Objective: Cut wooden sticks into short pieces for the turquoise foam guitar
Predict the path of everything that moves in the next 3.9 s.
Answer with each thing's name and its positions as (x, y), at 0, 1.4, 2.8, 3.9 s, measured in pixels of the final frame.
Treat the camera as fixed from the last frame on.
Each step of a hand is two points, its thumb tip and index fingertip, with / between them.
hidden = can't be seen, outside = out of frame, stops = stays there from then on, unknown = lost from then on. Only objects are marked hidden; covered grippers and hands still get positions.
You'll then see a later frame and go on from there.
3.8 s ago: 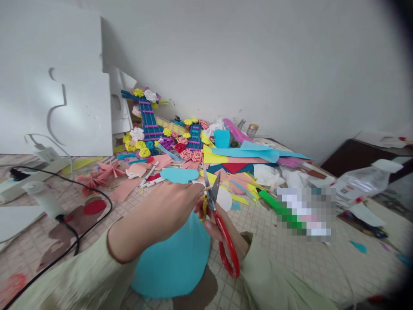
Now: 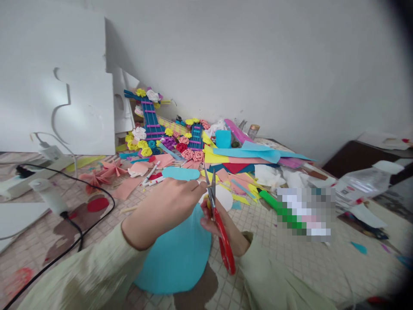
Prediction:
scissors with red and yellow handles: (217, 215) (211, 207) (225, 208) (221, 212)
long wooden stick: (204, 185) (191, 189) (180, 195) (174, 198)
left hand: (193, 191)/(200, 191) (216, 195)/(205, 186) (210, 197)/(213, 188) (198, 198)/(207, 197)
right hand: (200, 221)/(203, 210) (198, 224)/(209, 185) (213, 216)/(214, 195) (206, 222)/(208, 194)

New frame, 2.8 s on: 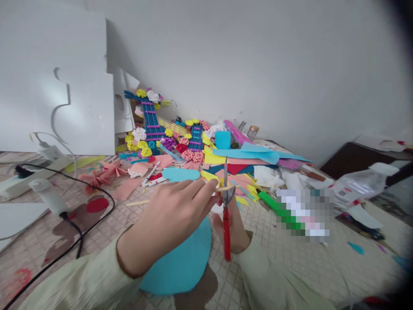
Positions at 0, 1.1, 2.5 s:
scissors with red and yellow handles: (226, 209) (221, 213) (214, 209)
left hand: (212, 197)/(214, 189) (199, 198)/(207, 198) (222, 205)/(210, 185)
right hand: (213, 217)/(215, 196) (207, 222)/(208, 194) (206, 216)/(211, 190)

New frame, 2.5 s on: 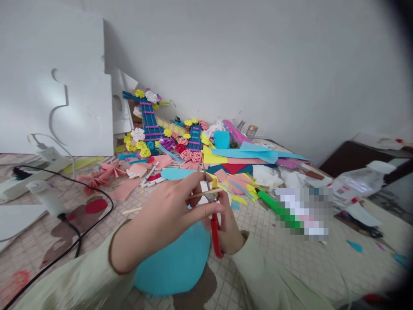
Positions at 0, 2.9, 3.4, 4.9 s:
long wooden stick: (181, 200) (166, 196) (167, 197) (170, 194)
left hand: (220, 205)/(208, 184) (183, 190)/(194, 190) (186, 191)/(191, 193) (195, 193)/(198, 193)
right hand: (204, 216)/(209, 190) (202, 226)/(206, 212) (199, 220)/(202, 209) (200, 220)/(203, 208)

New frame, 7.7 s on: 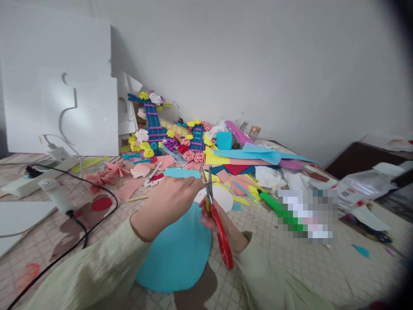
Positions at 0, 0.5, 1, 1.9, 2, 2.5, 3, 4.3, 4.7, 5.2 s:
scissors with red and yellow handles: (214, 213) (217, 214) (216, 211) (216, 212) (216, 212) (216, 210) (217, 212) hidden (200, 181) (203, 182)
long wooden stick: (168, 193) (168, 195) (169, 192) (169, 193) (169, 193) (169, 193) (180, 190) hidden hidden (170, 163)
left hand: (187, 189)/(193, 192) (188, 190)/(194, 192) (191, 190)/(193, 192) (187, 190)/(195, 189) (187, 190)/(195, 189) (192, 190)/(195, 190) (211, 197)/(205, 182) unknown
right hand: (200, 219)/(202, 209) (202, 226)/(208, 215) (203, 223)/(209, 213) (203, 215)/(200, 205) (204, 213)/(200, 205) (206, 208)/(205, 210) (206, 216)/(209, 200) unknown

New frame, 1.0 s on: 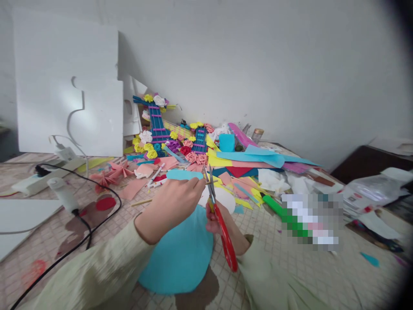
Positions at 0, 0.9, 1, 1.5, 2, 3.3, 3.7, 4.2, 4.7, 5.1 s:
scissors with red and yellow handles: (218, 214) (218, 215) (218, 215) (218, 213) (219, 215) hidden (203, 183) (205, 184) (205, 184) hidden
long wooden stick: (172, 194) (172, 194) (172, 194) (172, 194) (182, 191) hidden hidden (173, 164) stops
left hand: (193, 192)/(196, 194) (190, 191)/(197, 191) (190, 192)/(197, 191) (194, 192)/(198, 192) (213, 199)/(207, 184) unknown
right hand: (205, 225)/(211, 215) (206, 217)/(202, 207) (206, 216)/(203, 207) (209, 211)/(207, 213) (208, 219)/(212, 202) unknown

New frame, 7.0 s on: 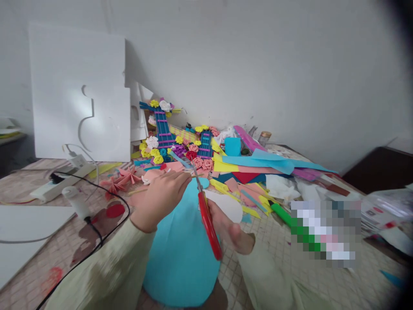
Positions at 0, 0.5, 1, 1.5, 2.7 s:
scissors with red and yellow handles: (204, 207) (208, 212) (214, 214) (215, 209) (213, 211)
long wooden stick: (164, 182) (167, 190) (172, 190) (164, 185) (167, 200)
left hand: (191, 182)/(189, 182) (195, 188)/(193, 188) (194, 191)/(201, 184) (183, 177)/(185, 179) (194, 193)/(193, 192)
right hand: (230, 232)/(197, 199) (195, 242)/(199, 205) (209, 251)/(207, 192) (215, 241)/(206, 194) (212, 237)/(201, 198)

